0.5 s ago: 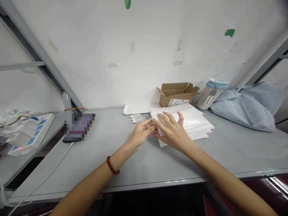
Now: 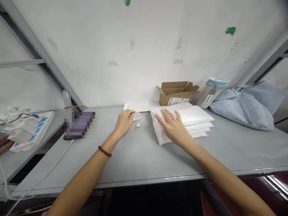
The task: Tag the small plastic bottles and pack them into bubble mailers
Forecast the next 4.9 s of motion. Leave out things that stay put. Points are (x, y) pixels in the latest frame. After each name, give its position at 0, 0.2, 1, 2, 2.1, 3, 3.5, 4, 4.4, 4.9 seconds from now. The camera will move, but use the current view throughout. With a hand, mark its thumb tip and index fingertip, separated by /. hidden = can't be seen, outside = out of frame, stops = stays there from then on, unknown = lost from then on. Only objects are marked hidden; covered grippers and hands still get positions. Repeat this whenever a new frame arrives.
white bubble mailer: (182, 115) (182, 115) (182, 115) (182, 115) (182, 115) (175, 126) (183, 121) (186, 122) (180, 125) (181, 124)
slim white cardboard box: (139, 107) (139, 107) (138, 108) (153, 106) (154, 106) hidden hidden hidden hidden hidden
small white tag with string: (138, 126) (138, 126) (138, 126) (138, 126) (138, 126) (138, 126) (138, 126) (133, 119) (149, 122) hidden
left hand: (134, 115)/(137, 114) (125, 114)/(128, 114) (128, 113)/(129, 110) (140, 120)/(145, 114) (137, 116)/(143, 115) (151, 126)/(149, 129) (136, 123)/(135, 127) (131, 119)/(130, 122) (145, 119)/(145, 121) (133, 122)/(132, 123)
right hand: (168, 122)/(157, 116) (168, 123)/(158, 118) (154, 129)/(156, 119) (170, 116)/(167, 102) (173, 116)/(165, 104) (156, 137)/(151, 115) (165, 119)/(165, 107) (166, 120)/(164, 108) (161, 126)/(157, 115) (162, 124)/(158, 113)

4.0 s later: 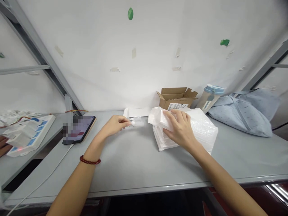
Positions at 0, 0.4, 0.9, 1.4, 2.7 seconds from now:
white bubble mailer: (185, 127) (180, 130) (181, 128) (180, 129) (164, 121)
small white tag with string: (133, 123) (149, 127) hidden hidden hidden
left hand: (132, 124)/(130, 126) (145, 123)/(145, 126) (133, 126)/(132, 127) (127, 115)/(126, 118) (142, 122)/(147, 122)
right hand: (166, 125)/(164, 113) (161, 131)/(157, 119) (162, 129)/(158, 118) (162, 129)/(158, 118) (168, 128)/(154, 119)

